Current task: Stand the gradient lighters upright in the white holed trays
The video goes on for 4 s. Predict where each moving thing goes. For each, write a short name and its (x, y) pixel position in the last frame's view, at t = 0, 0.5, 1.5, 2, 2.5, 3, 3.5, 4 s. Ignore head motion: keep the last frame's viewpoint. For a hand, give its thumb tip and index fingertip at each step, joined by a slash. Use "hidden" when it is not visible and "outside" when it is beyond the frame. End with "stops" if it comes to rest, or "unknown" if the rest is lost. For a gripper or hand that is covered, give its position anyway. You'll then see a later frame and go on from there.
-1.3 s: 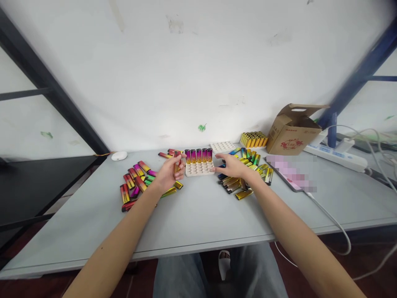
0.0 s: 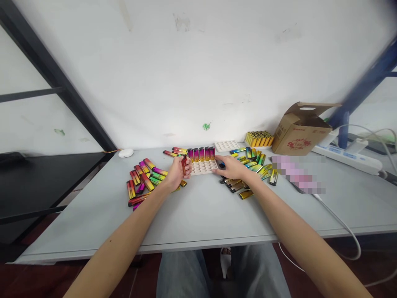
red-gold gradient lighter: (184, 166) (185, 167) (186, 165) (186, 163) (180, 155) (183, 162) (184, 160) (186, 160)
left hand: (185, 157)/(187, 164) (188, 160)/(188, 165) (189, 156)/(190, 159) (185, 152)/(195, 152) (180, 149)/(184, 149) (194, 163)/(191, 160) stops

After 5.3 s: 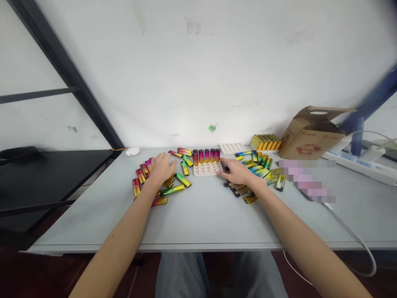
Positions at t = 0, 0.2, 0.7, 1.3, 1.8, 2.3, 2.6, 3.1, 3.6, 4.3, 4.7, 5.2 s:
red-gold gradient lighter: (176, 154) (176, 154) (175, 158) (178, 161) (174, 156) (174, 154) (179, 159) (185, 164) (188, 166) (185, 153) (189, 155) (192, 161)
left hand: (175, 160)/(172, 155) (186, 159)/(185, 155) (180, 159)/(178, 159) (180, 164)/(178, 164) (175, 158)/(174, 156) (173, 149)/(177, 158) (178, 149)/(180, 160) (188, 157)/(188, 164) (189, 156)/(190, 165) (191, 152)/(193, 150) (196, 158)/(191, 154) (199, 161)/(197, 157)

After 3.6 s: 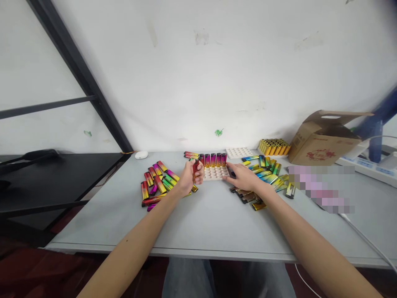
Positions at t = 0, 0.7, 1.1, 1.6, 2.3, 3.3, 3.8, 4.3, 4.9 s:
red-gold gradient lighter: (195, 170) (193, 157) (196, 159) (199, 165) (200, 165) (202, 160) stops
left hand: (197, 160)/(197, 169) (199, 157)/(201, 154) (204, 162)/(198, 158) (207, 166)/(204, 161) (206, 167)/(203, 157) (205, 167)/(205, 156) (204, 170)/(205, 157) (188, 160)/(189, 156) (193, 166)/(195, 158)

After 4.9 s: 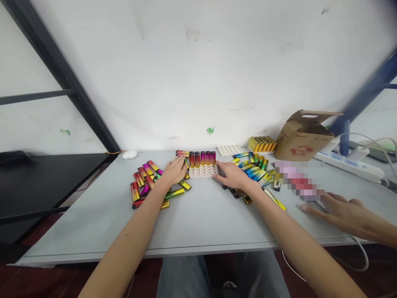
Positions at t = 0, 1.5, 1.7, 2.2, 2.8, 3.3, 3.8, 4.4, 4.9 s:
red-gold gradient lighter: (182, 155) (182, 155) (182, 155) (175, 158) (174, 154) (183, 159) (191, 166) (198, 170) (196, 168)
left hand: (186, 165)/(187, 157) (184, 160)/(186, 156) (183, 159)/(186, 155) (174, 159)/(176, 157) (172, 144)/(175, 142) (179, 148)/(189, 159) (191, 157)/(193, 167) (200, 160)/(201, 173) (198, 159)/(200, 172)
right hand: (214, 175)/(214, 162) (224, 166)/(224, 159) (223, 168)/(222, 161) (222, 169)/(222, 162) (222, 170)/(221, 164) (225, 165)/(226, 156) (225, 165)/(223, 161) (220, 172)/(217, 159) (220, 170)/(217, 163)

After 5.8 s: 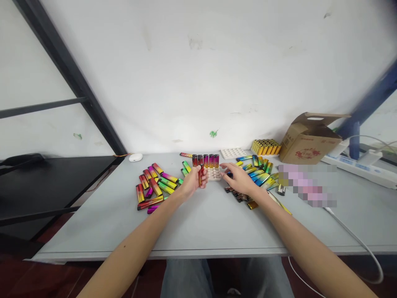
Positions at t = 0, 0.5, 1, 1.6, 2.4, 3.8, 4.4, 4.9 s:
red-gold gradient lighter: (201, 175) (196, 167) (195, 162) (204, 165) (204, 163) (208, 164) stops
red-gold gradient lighter: (186, 155) (186, 155) (186, 155) (186, 155) (186, 155) (186, 155) (190, 156) (190, 163)
left hand: (201, 167)/(203, 175) (193, 156)/(199, 164) (201, 161)/(202, 158) (211, 166)/(210, 161) (207, 166)/(207, 155) (185, 160)/(188, 156) (190, 162)/(193, 153) (191, 164)/(190, 165)
right hand: (222, 173)/(219, 166) (221, 174)/(219, 168) (220, 177)/(214, 173) (220, 182)/(215, 182) stops

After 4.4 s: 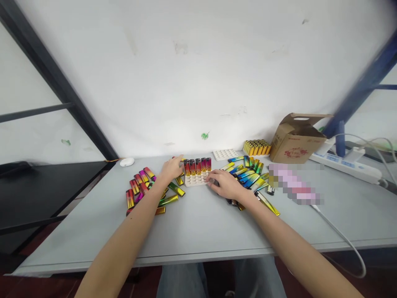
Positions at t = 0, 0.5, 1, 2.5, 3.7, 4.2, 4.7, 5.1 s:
red-gold gradient lighter: (181, 160) (181, 166) (177, 164) (172, 166) (179, 172) (184, 176) (184, 176) (188, 176)
left hand: (183, 165)/(185, 156) (183, 167)/(182, 168) (180, 167)/(175, 162) (172, 156)/(173, 168) (182, 160)/(185, 172) (189, 164)/(190, 172) (189, 165)/(190, 172) (191, 166)/(197, 170)

